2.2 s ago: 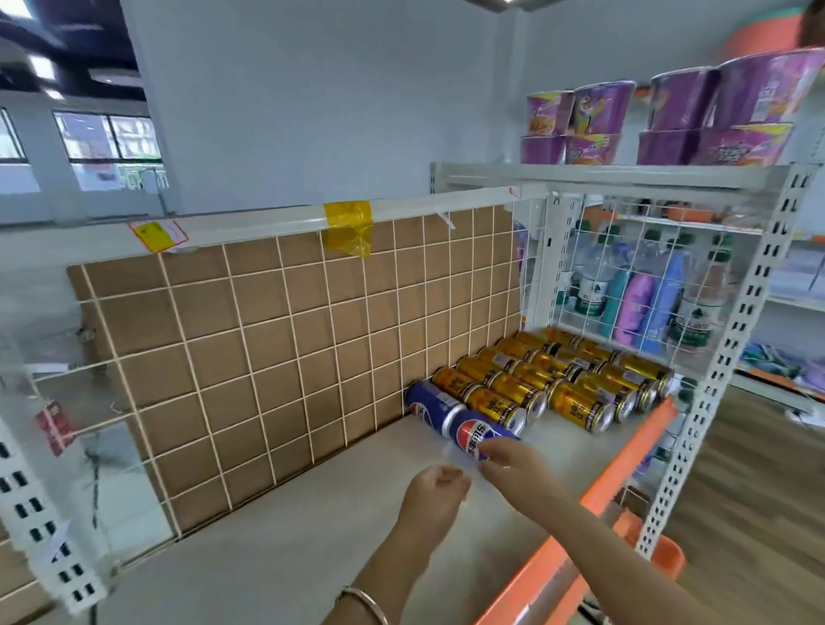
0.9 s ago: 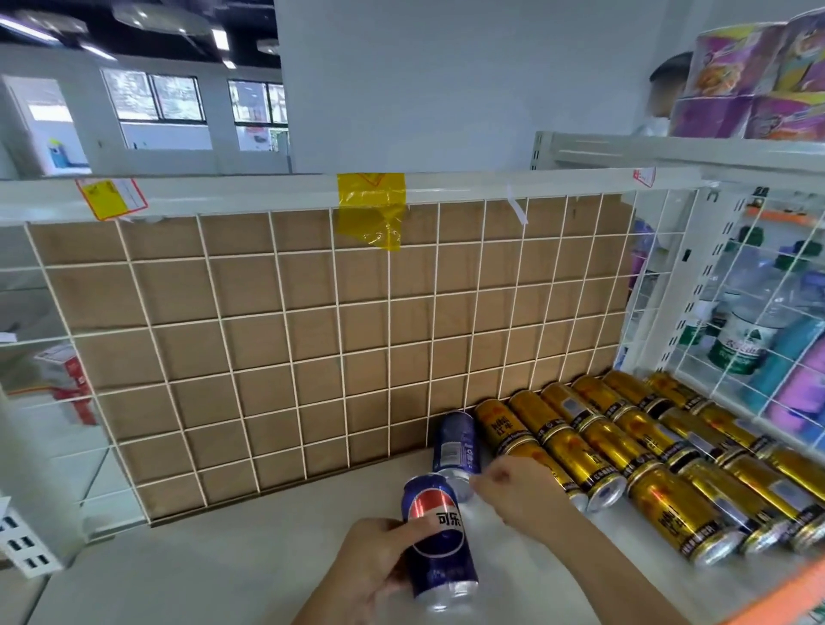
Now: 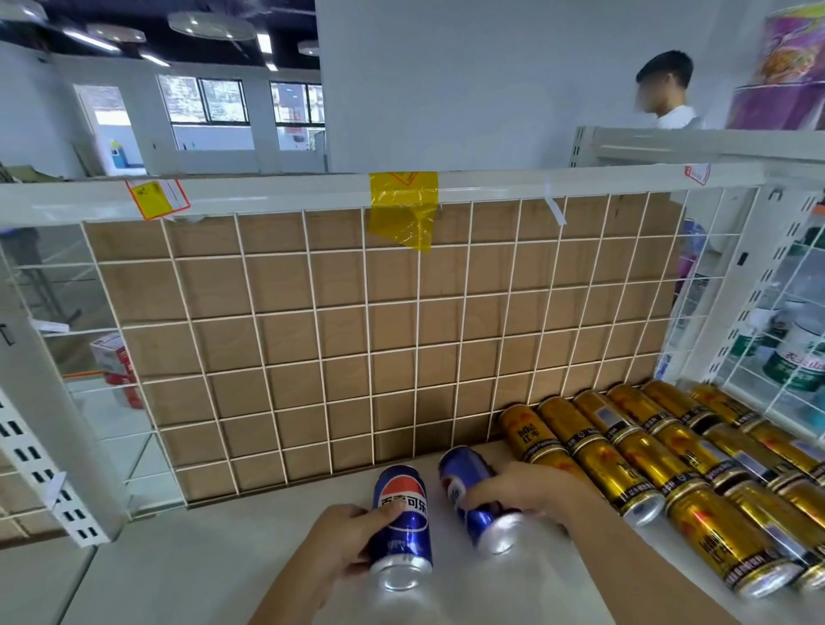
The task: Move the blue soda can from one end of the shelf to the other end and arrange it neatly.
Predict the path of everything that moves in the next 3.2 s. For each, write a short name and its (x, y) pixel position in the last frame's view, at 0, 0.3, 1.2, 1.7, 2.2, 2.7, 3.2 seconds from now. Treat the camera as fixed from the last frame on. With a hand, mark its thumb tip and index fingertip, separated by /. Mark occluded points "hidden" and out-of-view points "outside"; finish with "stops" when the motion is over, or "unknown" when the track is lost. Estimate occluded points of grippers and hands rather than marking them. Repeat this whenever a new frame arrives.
blue Pepsi can: (401, 526) (392, 525) (294, 604) outside outside hidden hidden
blue Pepsi can: (478, 499) (484, 489) (388, 602) outside outside hidden outside
left hand: (407, 499)/(392, 518) (396, 508)/(384, 525) outside/(320, 592) outside unknown
right hand: (454, 503)/(475, 491) (463, 475)/(485, 441) (356, 600)/(385, 553) outside outside unknown

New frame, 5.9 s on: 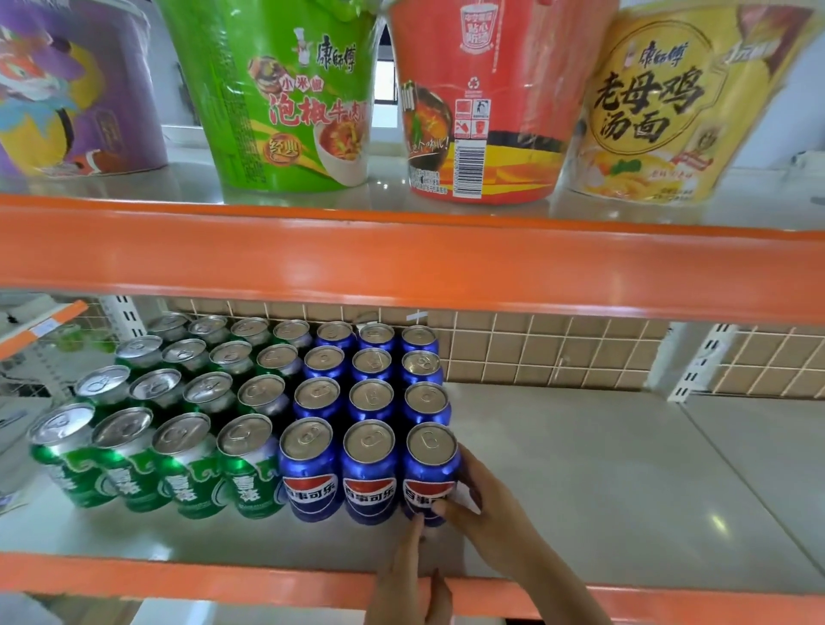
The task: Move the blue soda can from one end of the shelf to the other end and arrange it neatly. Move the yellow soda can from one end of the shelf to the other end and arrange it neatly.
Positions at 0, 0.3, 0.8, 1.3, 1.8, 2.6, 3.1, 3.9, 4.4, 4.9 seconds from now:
right hand: (429, 499)/(439, 441) (508, 520)/(503, 489) (791, 592)/(785, 556) outside outside outside outside outside outside outside

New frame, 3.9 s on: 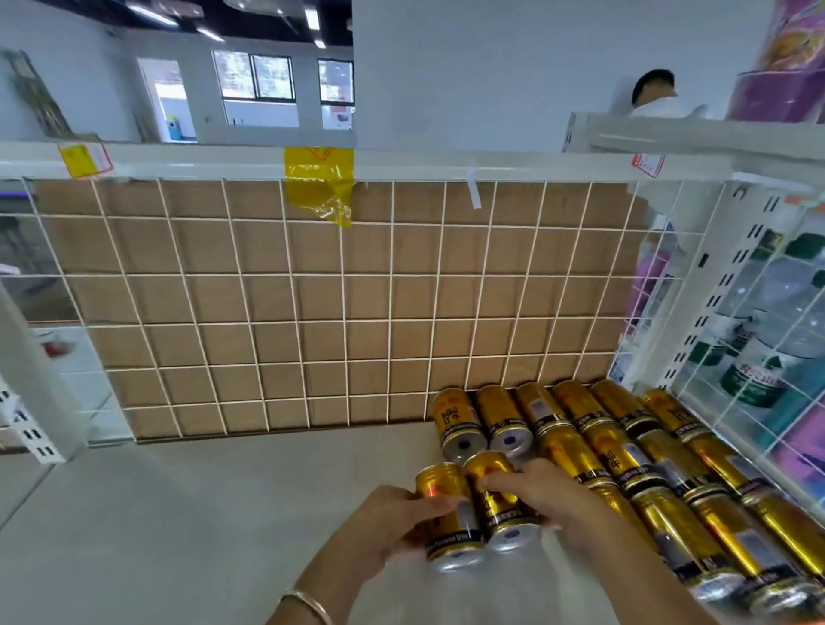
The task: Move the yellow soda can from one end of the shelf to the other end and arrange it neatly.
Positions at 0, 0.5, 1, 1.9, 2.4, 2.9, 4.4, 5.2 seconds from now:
gold drink can: (449, 515) (342, 536) outside outside outside outside outside outside
gold drink can: (501, 500) (407, 505) outside outside outside outside outside outside
left hand: (462, 509)/(442, 518) (341, 545)/(342, 505) outside outside outside outside outside outside
right hand: (473, 482)/(488, 480) (385, 497)/(389, 490) outside outside outside outside outside outside

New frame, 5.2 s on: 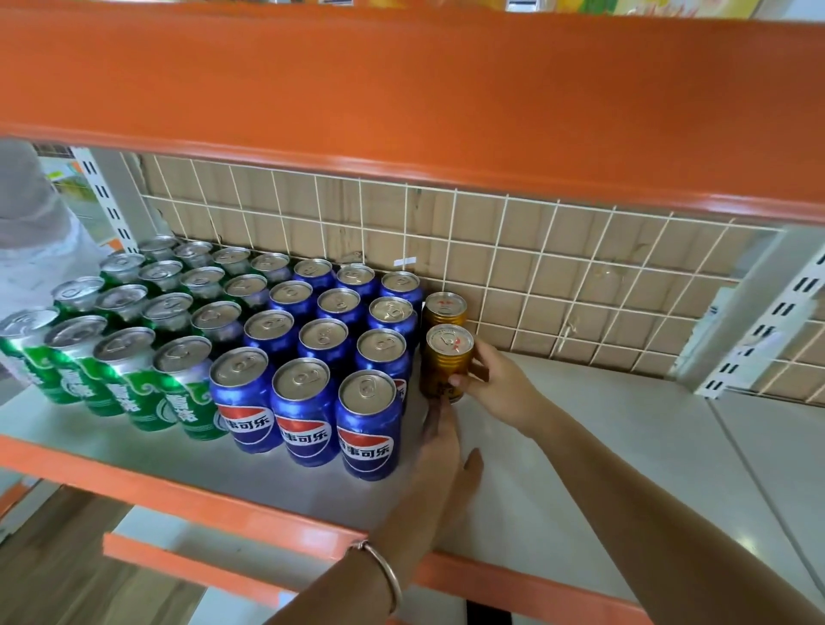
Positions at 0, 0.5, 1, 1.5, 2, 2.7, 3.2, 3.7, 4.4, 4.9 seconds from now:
left hand: (477, 442)/(445, 386) (493, 438)/(447, 373) (486, 429)/(449, 384) (471, 436)/(454, 394) (562, 440)/(528, 391) outside outside outside outside outside
right hand: (448, 379)/(453, 334) (445, 370)/(457, 324) (449, 378)/(451, 359) (447, 373)/(455, 362) (553, 422)/(550, 402) outside outside outside outside outside

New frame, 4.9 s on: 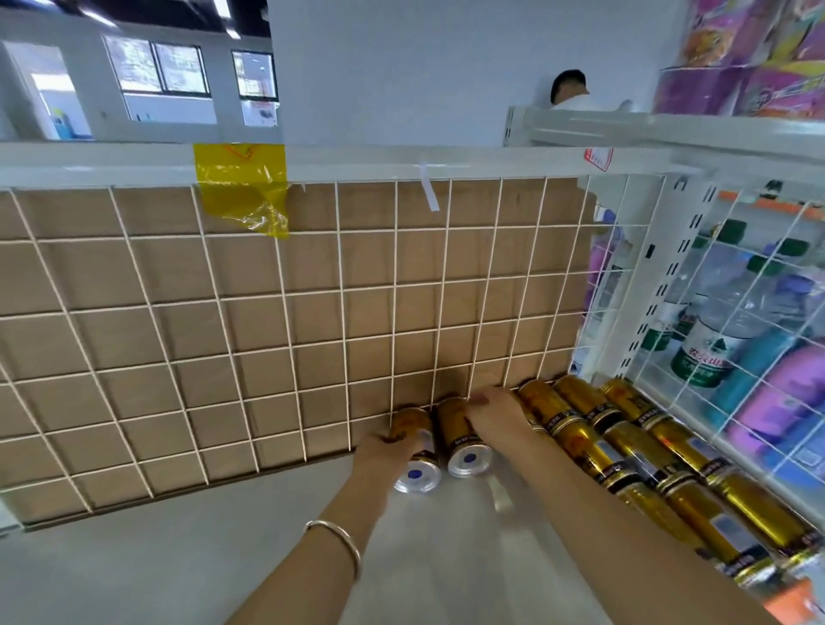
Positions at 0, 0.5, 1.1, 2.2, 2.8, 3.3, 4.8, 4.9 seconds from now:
gold drink can: (415, 450) (392, 467) (375, 490) outside outside hidden outside outside
gold drink can: (462, 437) (445, 459) (434, 495) outside outside hidden outside outside
left hand: (430, 435)/(409, 449) (402, 444)/(380, 457) (379, 499)/(376, 488) outside unknown
right hand: (465, 406)/(464, 403) (430, 433)/(442, 436) (413, 488)/(430, 479) outside outside unknown

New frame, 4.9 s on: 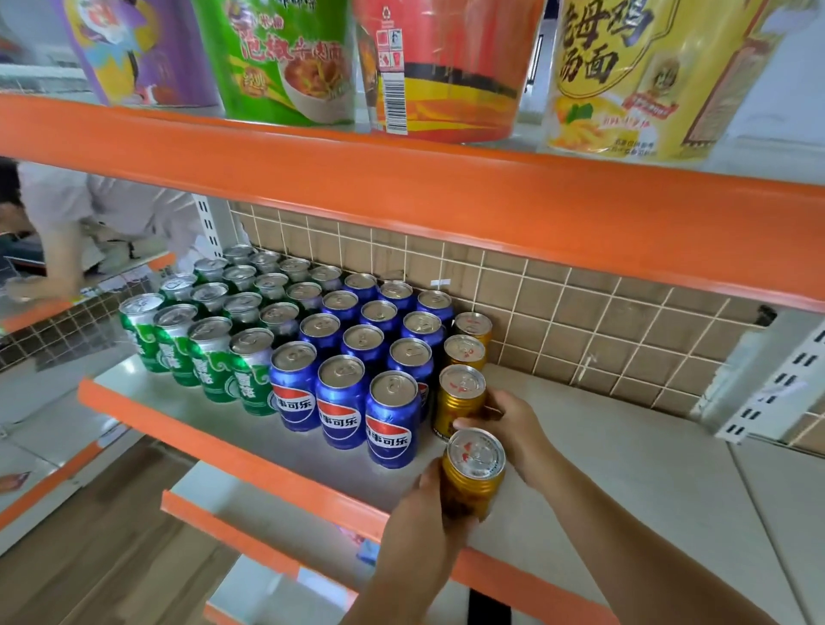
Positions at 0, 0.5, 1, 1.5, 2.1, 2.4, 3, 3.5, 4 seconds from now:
gold drink can: (472, 473) (473, 473) (465, 458) (447, 444) stops
gold drink can: (459, 399) (453, 402) (449, 393) (449, 393) (449, 385) (452, 382) (456, 384) stops
left hand: (484, 506)/(450, 448) (476, 506)/(444, 444) (444, 487)/(433, 439) (437, 503)/(439, 495) (450, 472)/(436, 478) (449, 470)/(434, 478) (445, 468)/(428, 472) (431, 476)/(422, 482) (470, 510)/(470, 501)
right hand: (445, 425)/(463, 390) (452, 425)/(462, 398) (456, 503)/(468, 439) (455, 478)/(459, 427) (439, 394)/(448, 370) (432, 386)/(462, 367) (439, 379)/(466, 375) (425, 459)/(468, 433) (451, 459)/(478, 435)

